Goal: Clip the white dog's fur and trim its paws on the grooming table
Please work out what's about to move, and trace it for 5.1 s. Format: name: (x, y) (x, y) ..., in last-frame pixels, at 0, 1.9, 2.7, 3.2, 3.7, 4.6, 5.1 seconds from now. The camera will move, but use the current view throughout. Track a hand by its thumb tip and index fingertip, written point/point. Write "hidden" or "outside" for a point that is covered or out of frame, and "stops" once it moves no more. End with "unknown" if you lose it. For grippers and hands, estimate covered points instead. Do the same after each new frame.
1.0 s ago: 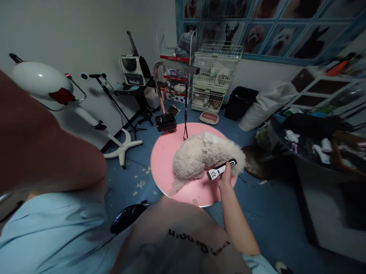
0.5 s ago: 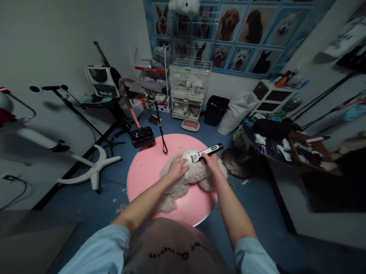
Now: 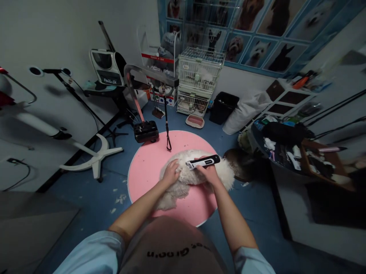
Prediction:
black and white electric hair clipper: (203, 161) (204, 156) (201, 160) (208, 159) (193, 152) (196, 155) (195, 158)
left hand: (179, 170)/(181, 167) (175, 213)/(185, 209) unknown
right hand: (198, 165)/(200, 159) (197, 158)/(197, 158) (191, 163)/(193, 160) (205, 155)/(208, 157) (188, 151)/(192, 154) (191, 155)/(194, 153) (190, 159)/(195, 155)

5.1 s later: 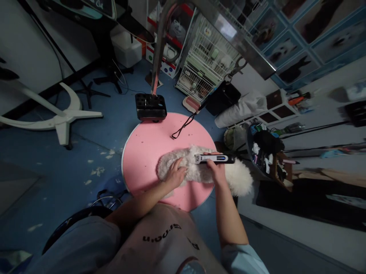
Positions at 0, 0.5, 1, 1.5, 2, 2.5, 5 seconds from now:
black and white electric hair clipper: (213, 158) (204, 184) (221, 162) (219, 164) (223, 161) (230, 161) (214, 174)
left hand: (183, 172)/(186, 171) (198, 159)/(202, 156) (203, 160)/(207, 156) (202, 159)/(207, 157) (203, 158)/(206, 157) (205, 160)/(207, 156) (200, 168)/(201, 158)
right hand: (208, 159)/(212, 155) (197, 184)/(200, 175) (214, 163)/(216, 160) (211, 167)/(212, 164) (216, 164)/(217, 161) (219, 163)/(220, 158) (209, 171)/(207, 169)

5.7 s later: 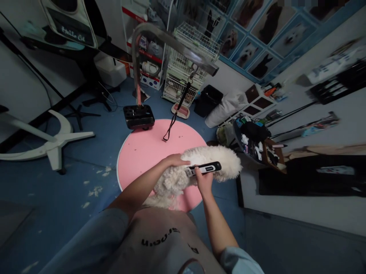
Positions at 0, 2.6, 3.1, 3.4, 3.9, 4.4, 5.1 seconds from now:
black and white electric hair clipper: (204, 168) (177, 191) (199, 181) (213, 181) (200, 189) (191, 191) (180, 192)
right hand: (198, 167)/(197, 166) (176, 192)/(181, 187) (190, 183)/(195, 179) (200, 180)/(206, 177) (192, 188)/(196, 184) (185, 189)/(187, 186) (175, 194)/(179, 187)

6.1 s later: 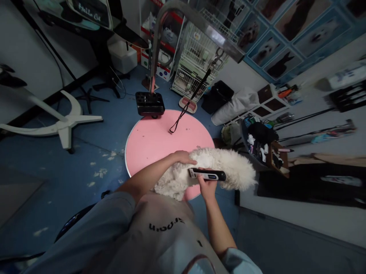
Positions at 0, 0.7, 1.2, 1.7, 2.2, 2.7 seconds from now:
black and white electric hair clipper: (206, 175) (194, 185) (197, 179) (196, 183) (189, 176) (178, 189)
left hand: (197, 164)/(189, 160) (193, 172)/(195, 157) (194, 168)/(190, 157) stops
right hand: (196, 174)/(200, 171) (187, 186)/(191, 179) (190, 181)/(194, 175) (188, 184)/(191, 178) (181, 177)/(182, 174) (175, 193)/(178, 184)

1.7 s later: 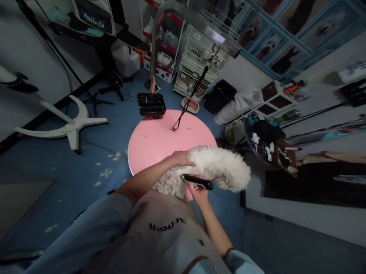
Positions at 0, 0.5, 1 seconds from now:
black and white electric hair clipper: (197, 181) (190, 174) (179, 186)
right hand: (189, 182)/(192, 176) (182, 175)/(183, 172) (176, 190)/(179, 181)

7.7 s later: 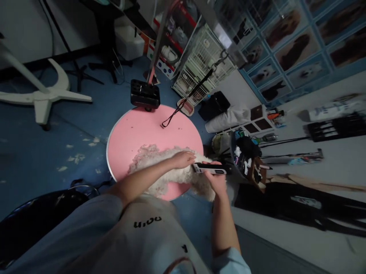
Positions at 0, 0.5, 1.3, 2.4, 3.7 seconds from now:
black and white electric hair clipper: (210, 168) (211, 169) (198, 169) (197, 174) (219, 178)
left hand: (194, 160)/(197, 160) (193, 159)/(195, 158) (193, 160)/(194, 159) (189, 167)/(193, 161) (195, 160)/(195, 153)
right hand: (205, 170)/(212, 165) (203, 172)/(205, 166) (193, 176)/(193, 171) (189, 176)/(192, 175) (210, 175)/(209, 172)

